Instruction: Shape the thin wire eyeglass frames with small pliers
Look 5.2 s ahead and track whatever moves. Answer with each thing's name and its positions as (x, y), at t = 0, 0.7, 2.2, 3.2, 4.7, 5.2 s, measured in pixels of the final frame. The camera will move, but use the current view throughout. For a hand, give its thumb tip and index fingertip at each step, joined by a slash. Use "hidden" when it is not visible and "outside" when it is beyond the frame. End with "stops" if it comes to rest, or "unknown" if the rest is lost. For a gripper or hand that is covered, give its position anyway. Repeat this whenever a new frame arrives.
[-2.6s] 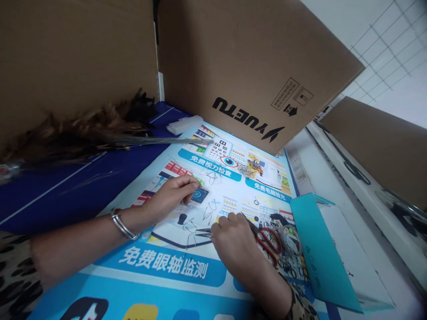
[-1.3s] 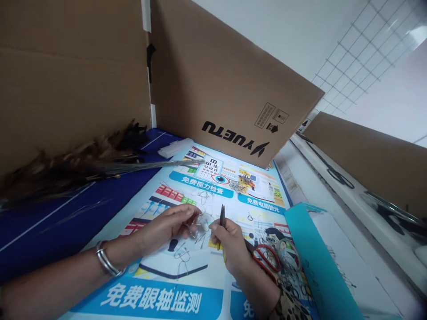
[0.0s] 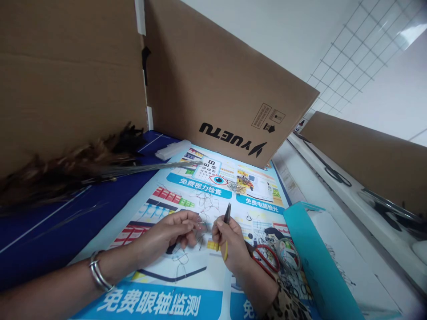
small pliers with yellow handles: (226, 224) (224, 225) (224, 224) (223, 226) (214, 242) (210, 238)
left hand: (197, 223)/(201, 225) (198, 223)/(200, 225) (198, 223)/(203, 207) (197, 221)/(200, 216) (183, 201)/(181, 210) (186, 204)/(183, 214)
right hand: (220, 221)/(219, 225) (216, 224)/(215, 227) (216, 224)/(215, 227) (215, 228)/(214, 230) (220, 244)/(225, 245) (223, 240)/(222, 244)

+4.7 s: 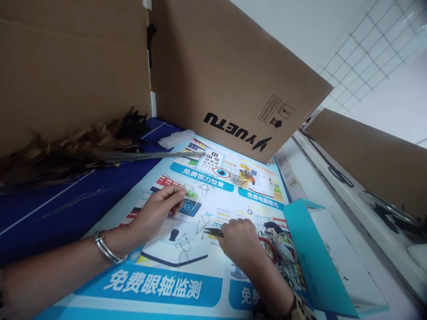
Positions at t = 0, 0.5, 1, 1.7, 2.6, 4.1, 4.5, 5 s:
small pliers with yellow handles: (216, 233) (213, 229) (217, 235) (216, 237) (214, 237) (215, 215) stops
thin wire eyeglass frame: (203, 222) (202, 223) (202, 220) (202, 223) (201, 222) (196, 229) (199, 228) (200, 228)
left hand: (187, 191)/(185, 200) (190, 194)/(187, 204) (190, 194)/(187, 204) (189, 196)/(186, 204) (189, 195)/(187, 203) (200, 214)/(192, 223) (202, 218)/(194, 227) (200, 217)/(193, 229)
right hand: (222, 235)/(227, 236) (225, 231)/(223, 235) (220, 238)/(228, 237) (228, 238)/(229, 245) (230, 238)/(229, 246) (218, 219)/(223, 221) (220, 217)/(224, 222) (221, 216)/(224, 220)

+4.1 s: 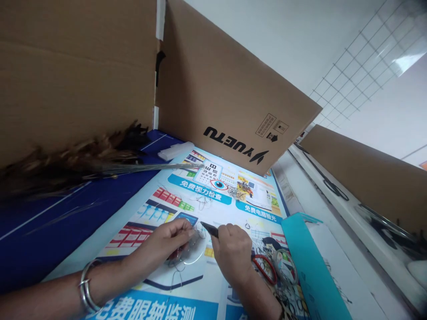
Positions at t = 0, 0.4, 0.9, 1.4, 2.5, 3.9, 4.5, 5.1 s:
left hand: (197, 229)/(188, 239) (199, 233)/(190, 244) (196, 233)/(189, 246) (197, 232)/(196, 237) (198, 235)/(194, 237) (197, 234)/(196, 238) (198, 234)/(196, 238) (196, 234)/(192, 235)

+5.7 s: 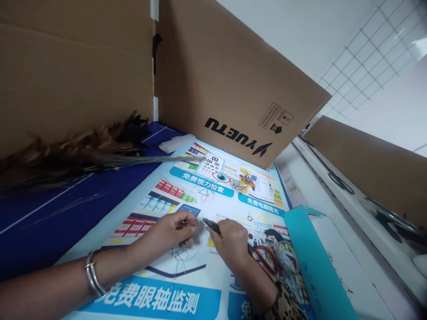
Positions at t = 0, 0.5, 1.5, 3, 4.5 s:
thin wire eyeglass frame: (196, 235) (197, 233) (197, 233) (198, 233) (201, 227)
left hand: (200, 227)/(195, 229) (201, 226)/(193, 228) (199, 222)/(193, 230) (203, 236)/(198, 245) (196, 218)/(192, 228)

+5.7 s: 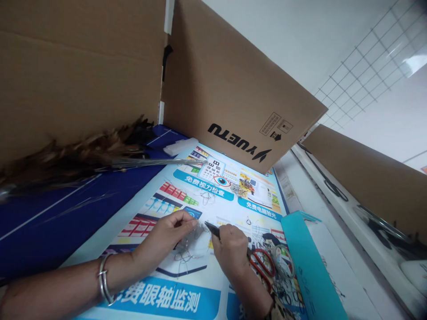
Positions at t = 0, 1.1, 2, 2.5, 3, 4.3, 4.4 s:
small pliers with yellow handles: (214, 230) (214, 231) (229, 223) (213, 232) (212, 234) (214, 236) (214, 237)
left hand: (198, 220)/(192, 230) (204, 228)/(201, 238) (202, 226)/(196, 236) (203, 229)/(195, 239) stops
right hand: (217, 232)/(219, 237) (211, 233)/(216, 242) (223, 224)/(218, 223) (217, 234)/(217, 232) (218, 234)/(220, 234) (219, 241)/(223, 241) (219, 241)/(223, 240)

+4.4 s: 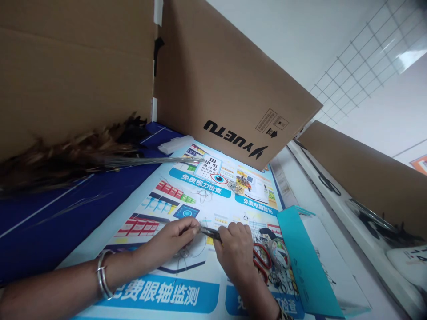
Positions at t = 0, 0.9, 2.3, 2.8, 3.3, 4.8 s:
right hand: (217, 237)/(221, 236) (220, 233)/(220, 234) (211, 246)/(217, 245) (207, 245)/(215, 247) (212, 245)/(217, 246) (206, 245)/(215, 247)

